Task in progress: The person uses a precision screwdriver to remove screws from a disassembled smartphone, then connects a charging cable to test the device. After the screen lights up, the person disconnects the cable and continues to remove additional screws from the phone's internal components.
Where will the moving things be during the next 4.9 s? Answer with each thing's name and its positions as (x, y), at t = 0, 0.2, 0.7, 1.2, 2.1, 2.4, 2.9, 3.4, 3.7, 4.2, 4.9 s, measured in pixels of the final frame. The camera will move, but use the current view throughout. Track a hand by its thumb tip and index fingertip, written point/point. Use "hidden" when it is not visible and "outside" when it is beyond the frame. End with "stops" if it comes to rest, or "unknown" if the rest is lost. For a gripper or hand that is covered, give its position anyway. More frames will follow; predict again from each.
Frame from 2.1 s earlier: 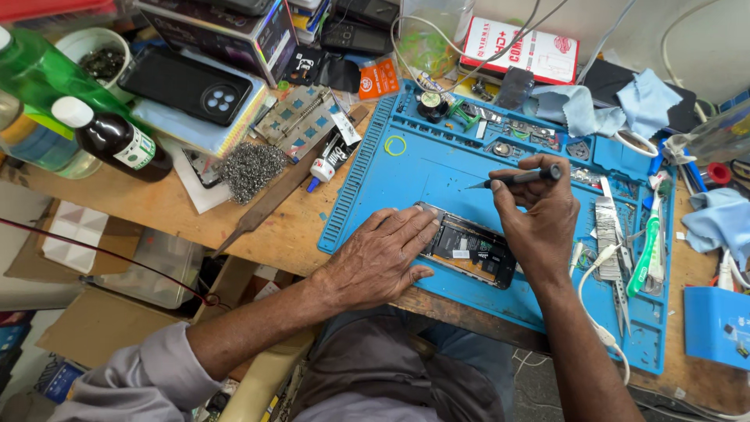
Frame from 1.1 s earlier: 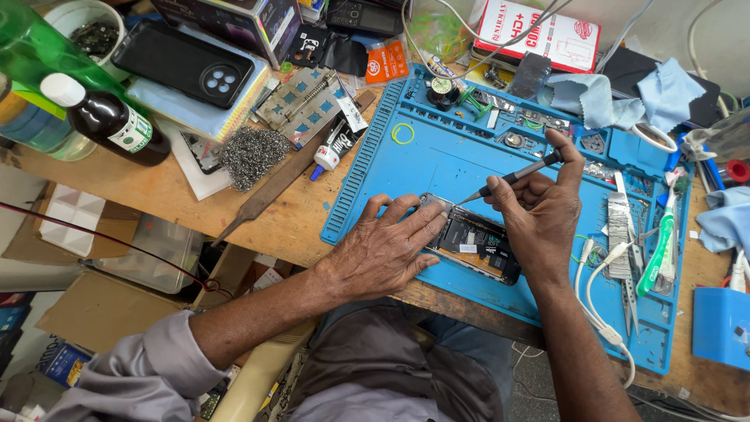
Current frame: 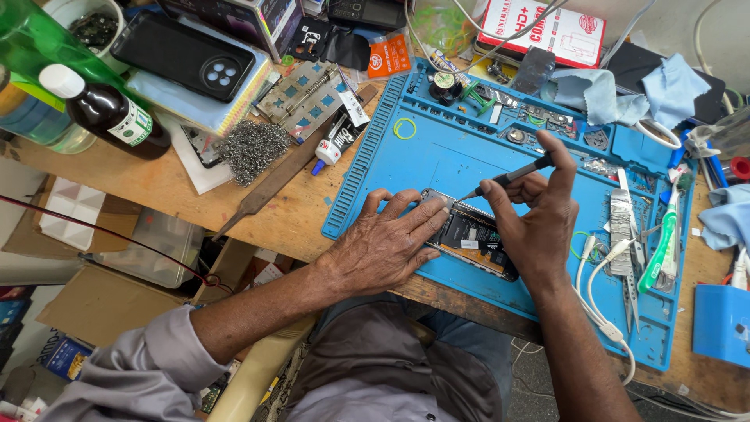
black and grey precision screwdriver: (509, 177) (486, 184) (486, 178) (477, 176) (476, 170) (479, 164) (491, 138) (487, 154) (477, 163) (476, 165) (469, 170)
left hand: (434, 257)/(441, 213) (434, 256)/(440, 214) (426, 243)/(442, 211) (427, 246)/(441, 216) (429, 241)/(445, 209) (429, 238)/(444, 207) (409, 201)/(420, 179) (416, 220)/(427, 203) (416, 220)/(427, 203) (415, 221)/(426, 205) (424, 233)/(427, 207)
right hand: (486, 184)/(540, 135) (476, 195)/(502, 146) (474, 171)/(498, 126) (471, 178)/(487, 129) (461, 179)/(479, 126) (471, 174)/(489, 124) (477, 145)/(516, 94) (474, 160)/(513, 109) (467, 169)/(496, 122) (466, 171)/(496, 125) (462, 174)/(481, 132)

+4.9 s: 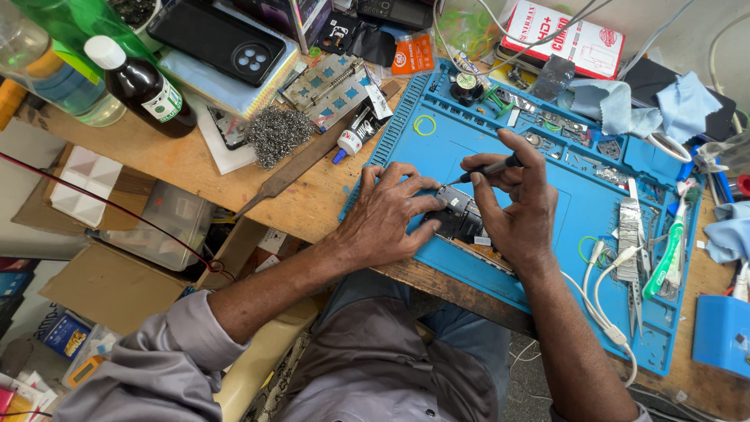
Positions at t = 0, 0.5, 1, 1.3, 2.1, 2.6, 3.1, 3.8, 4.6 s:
black and grey precision screwdriver: (486, 170) (479, 165) (483, 165) (476, 162) (475, 158) (554, 130) (532, 143) (501, 198) (497, 199)
left hand: (436, 230)/(440, 205) (442, 246)/(444, 210) (437, 248)/(451, 216) (439, 262)/(447, 220) (441, 261)/(447, 219) (443, 261)/(449, 214) (432, 238)/(433, 195) (409, 215)/(426, 199) (411, 230)/(429, 219)
right hand: (478, 174)/(501, 133) (460, 165)/(478, 121) (466, 166)/(485, 123) (462, 167)/(480, 125) (460, 168)/(465, 122) (527, 135)/(582, 82) (519, 144)/(561, 100) (486, 201)/(533, 157) (482, 203)/(526, 161)

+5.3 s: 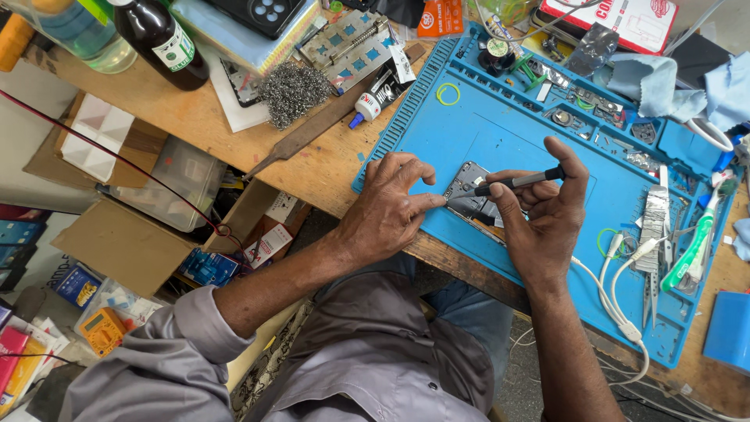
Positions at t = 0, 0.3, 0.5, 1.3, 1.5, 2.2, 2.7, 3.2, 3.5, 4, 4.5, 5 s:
black and grey precision screwdriver: (516, 182) (516, 181) (519, 183) (520, 184) (520, 180) (520, 179) (519, 181) (514, 184) (513, 187) (473, 189) (467, 188) (466, 182)
left hand: (426, 216)/(440, 203) (432, 208)/(441, 201) (434, 209)/(443, 203) (426, 210)/(439, 201) (427, 212)/(441, 200) (425, 212)/(442, 198) (429, 215)/(446, 199) (425, 210)/(440, 197) (426, 212)/(441, 201) (438, 248)/(452, 209) stops
right hand: (497, 186)/(548, 143) (498, 184)/(549, 142) (500, 186)/(554, 144) (501, 184)/(559, 147) (499, 180)/(556, 142) (499, 178)/(554, 141) (498, 179)/(554, 142) (495, 182)/(552, 147) (493, 183)/(548, 152) (477, 205)/(478, 156) (463, 195)/(469, 152) (452, 190)/(465, 149)

